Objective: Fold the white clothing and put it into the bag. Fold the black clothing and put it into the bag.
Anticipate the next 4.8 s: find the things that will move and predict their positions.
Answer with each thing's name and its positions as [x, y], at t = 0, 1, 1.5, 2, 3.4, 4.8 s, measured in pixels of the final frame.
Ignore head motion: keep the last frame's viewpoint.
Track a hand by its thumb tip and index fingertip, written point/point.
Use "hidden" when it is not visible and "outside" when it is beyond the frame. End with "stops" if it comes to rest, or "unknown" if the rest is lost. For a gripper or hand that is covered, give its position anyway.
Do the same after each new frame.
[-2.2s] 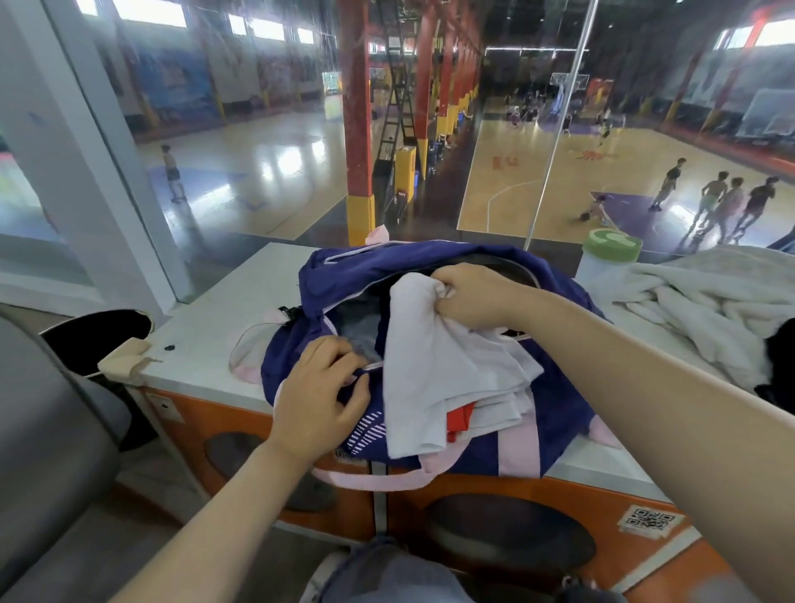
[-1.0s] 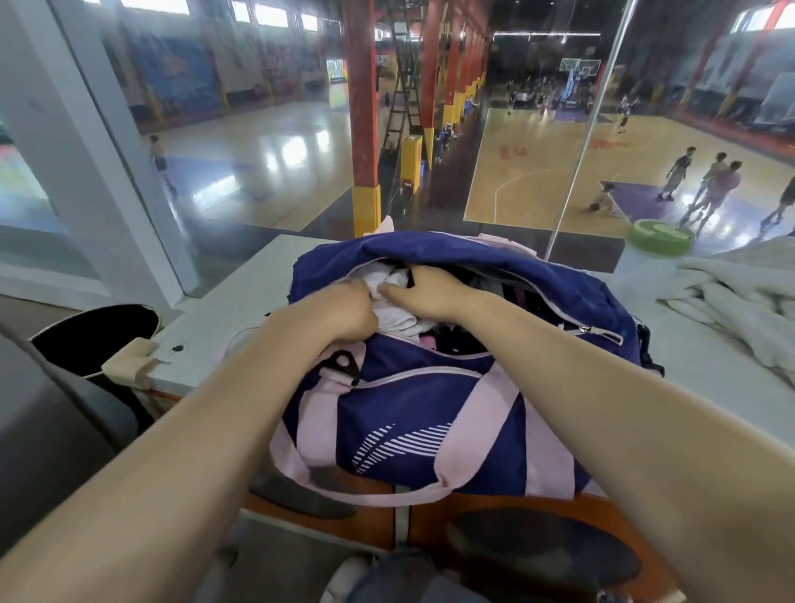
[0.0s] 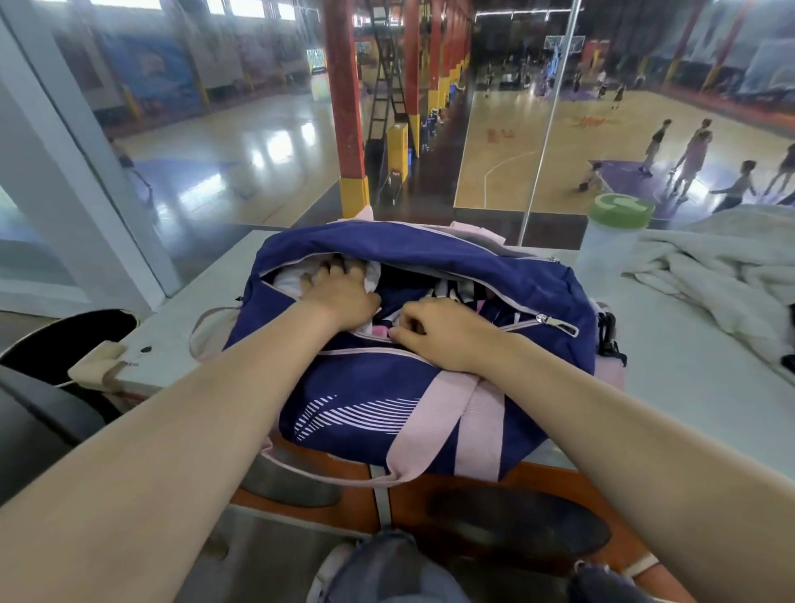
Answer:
black garment: [790, 348] [790, 348] [790, 348] [790, 348] outside outside
left hand: [375, 293]/[354, 250] [384, 304]/[379, 279] [602, 358]/[580, 313] outside outside outside
right hand: [390, 328]/[410, 333] [427, 326]/[431, 299] [636, 364]/[631, 342] outside outside outside

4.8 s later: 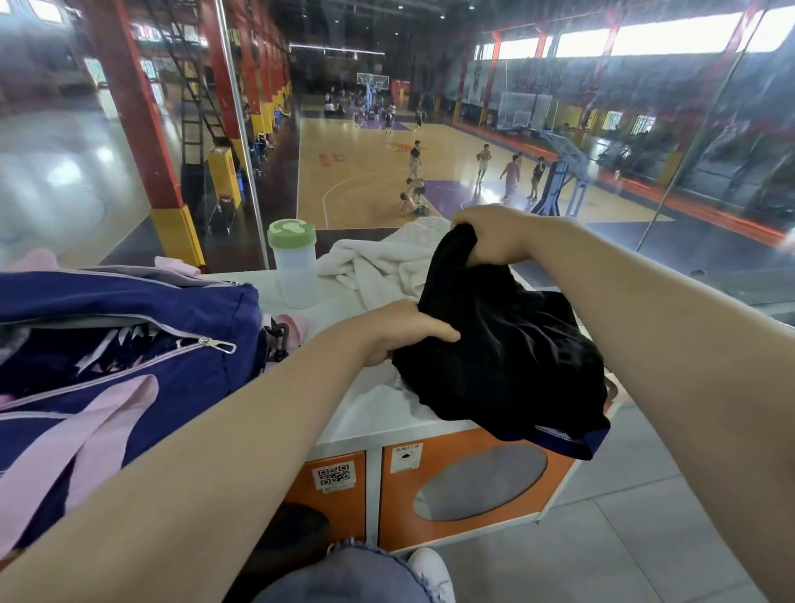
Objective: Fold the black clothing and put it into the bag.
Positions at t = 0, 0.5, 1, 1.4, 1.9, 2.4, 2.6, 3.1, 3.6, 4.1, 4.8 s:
black garment: [499, 348] [455, 308] [332, 263] [299, 338] [294, 398] [287, 391] [291, 393] [230, 334] [66, 402] outside outside
blue duffel bag with pink straps: [99, 379] [99, 379] [99, 379] [99, 379] [99, 379] [99, 379] [99, 379] [99, 379] [99, 379] [99, 379] [37, 397]
left hand: [459, 338]/[457, 327] [393, 252]/[407, 233] [270, 184]/[285, 179] [259, 258]/[266, 248] [223, 413]/[243, 380] [262, 473]/[261, 400] [279, 463]/[271, 385] [171, 365]/[188, 328] outside/[17, 245] outside outside
right hand: [463, 262]/[457, 246] [466, 205]/[473, 194] [390, 140]/[387, 157] [358, 249]/[360, 241] [370, 409]/[348, 386] [348, 422]/[298, 392] [336, 408]/[309, 389] [215, 237]/[173, 242] outside/[4, 266] outside/[23, 263] [142, 276]/[140, 266]

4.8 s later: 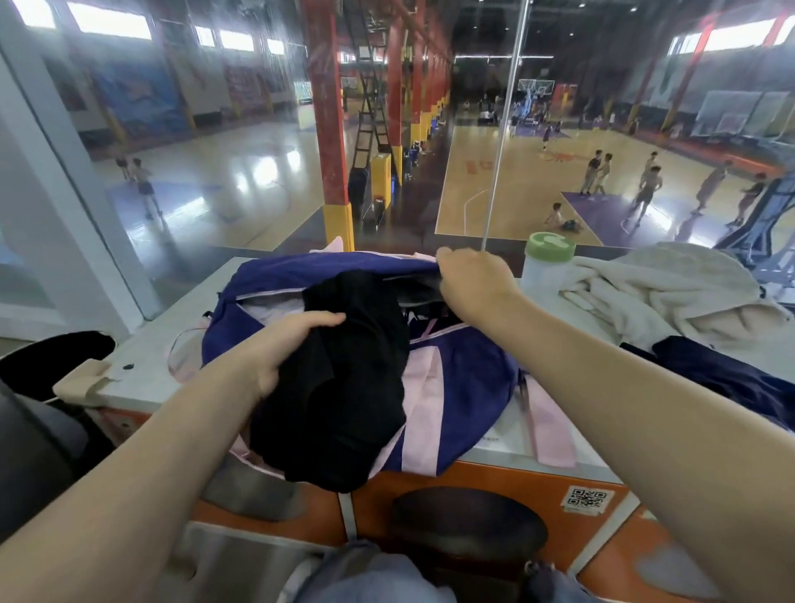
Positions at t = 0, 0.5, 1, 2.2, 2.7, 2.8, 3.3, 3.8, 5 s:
black garment: [338, 379] [356, 355] [343, 376] [336, 392] [320, 346] [317, 340] [306, 330] [286, 314] [283, 311]
blue duffel bag with pink straps: [373, 354] [371, 357] [366, 365] [361, 358] [349, 360] [349, 360] [358, 362] [354, 366] [350, 372]
left hand: [354, 320]/[355, 328] [349, 299]/[349, 307] [342, 318]/[345, 321] [248, 378]/[236, 377] [246, 365]/[236, 380] [238, 360]/[237, 378] [274, 348]/[272, 349] [234, 346]/[238, 346] [216, 317]/[231, 321]
right hand: [449, 271]/[444, 262] [446, 264]/[443, 248] [353, 297]/[377, 312] [287, 318]/[287, 320] unknown

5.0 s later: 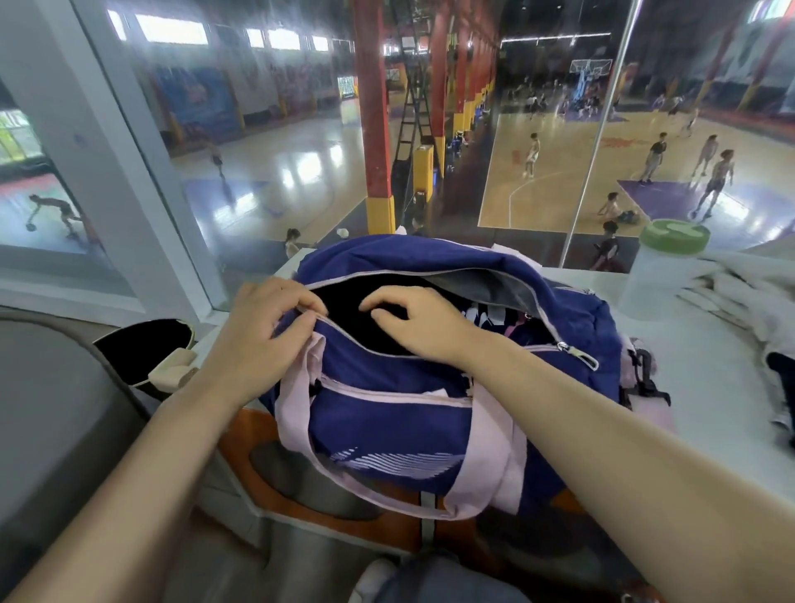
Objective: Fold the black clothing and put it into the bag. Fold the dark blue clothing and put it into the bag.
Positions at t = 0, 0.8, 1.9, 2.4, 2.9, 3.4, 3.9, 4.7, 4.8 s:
navy jersey with white and pink pattern: [784, 379] [784, 379] outside outside outside outside outside outside outside
navy shorts with white and pink pattern: hidden hidden outside outside outside [746, 389] outside stops
blue duffel bag with pink straps: [441, 373] [422, 349] stops
left hand: [313, 309]/[327, 315] [769, 367]/[766, 316] outside outside outside [705, 375]/[688, 363] outside outside outside
right hand: [376, 308]/[359, 303] outside/[782, 389] outside outside outside [784, 305]/[762, 324] outside outside outside

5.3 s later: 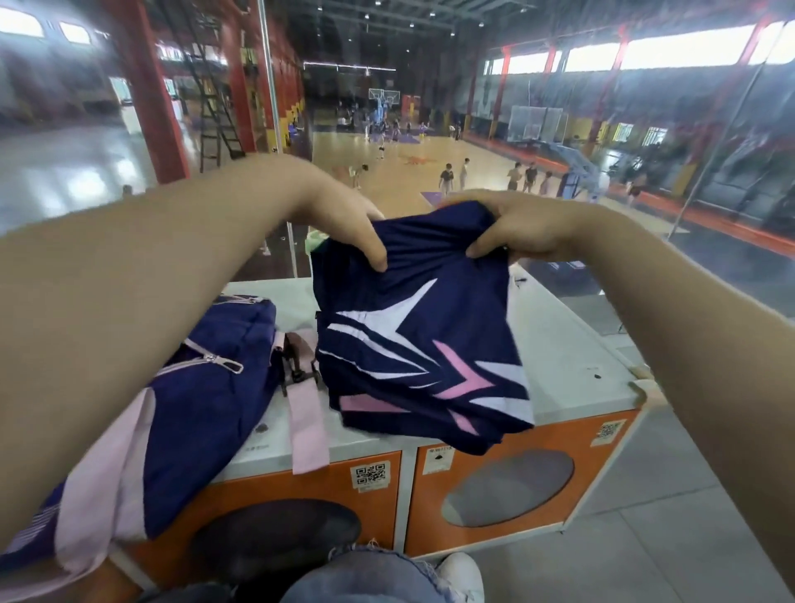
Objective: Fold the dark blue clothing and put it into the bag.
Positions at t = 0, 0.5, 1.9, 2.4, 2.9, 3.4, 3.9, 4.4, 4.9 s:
navy jersey with white and pink pattern: [422, 323] [415, 357] [385, 362] [254, 345] [42, 393] [35, 430] [39, 425] [96, 364] [92, 377]
blue duffel bag with pink straps: [168, 398] [168, 398] [168, 398] [168, 398] [168, 398] [63, 416] [70, 419] [55, 408] [37, 413]
left hand: [385, 269]/[387, 261] [380, 377]/[375, 336] [338, 348]/[321, 313] [229, 281]/[254, 292] [29, 342]/[44, 326] [36, 404]/[45, 382] [43, 373]/[47, 360] [87, 328]/[78, 310] [119, 355]/[128, 331]
right hand: [472, 256]/[439, 229] [484, 381]/[464, 368] [380, 330]/[389, 325] [254, 305]/[243, 298] [125, 335]/[136, 314] [132, 334]/[113, 270] [145, 293]/[139, 279] [108, 241]/[100, 235] [126, 247]/[100, 225]

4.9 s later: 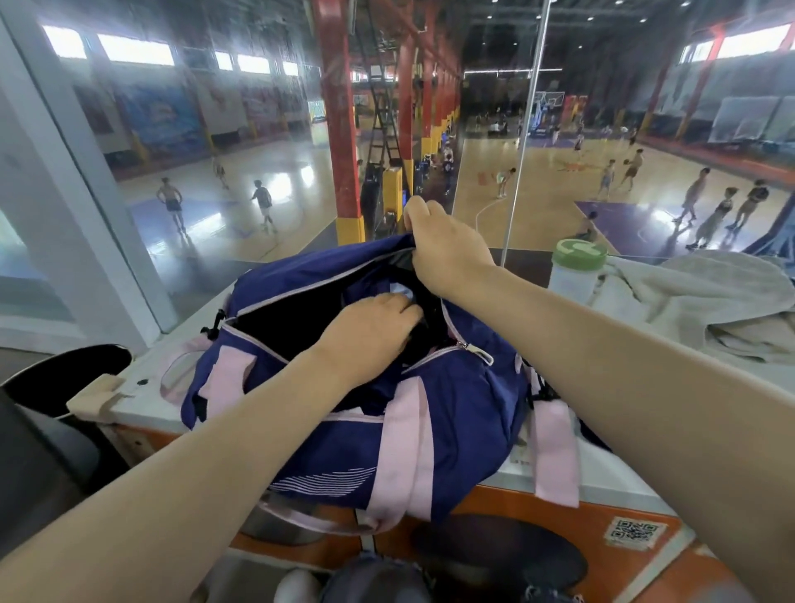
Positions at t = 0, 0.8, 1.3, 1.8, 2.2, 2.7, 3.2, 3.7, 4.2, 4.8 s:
navy jersey with white and pink pattern: [379, 354] [372, 349] [370, 340] stops
navy shorts with white and pink pattern: [590, 429] [590, 429] [590, 429] [770, 458] [791, 465] [771, 465] [762, 477] [734, 455] [762, 450] [776, 393]
left hand: [398, 339]/[405, 319] [411, 332]/[404, 287] [465, 371]/[468, 356] [521, 365]/[492, 339] [640, 412]/[602, 414] [643, 407]/[592, 364] [665, 434]/[718, 422] [667, 444]/[724, 446] [620, 388]/[560, 318] [644, 335]/[616, 312]
right hand: [426, 244]/[412, 222] [435, 269]/[425, 256] [533, 341]/[530, 319] [677, 434]/[679, 407] [656, 454]/[668, 422] [696, 429]/[650, 428] [739, 394]/[728, 390] [669, 353]/[612, 309] [698, 336]/[697, 331] [771, 295]/[766, 292]

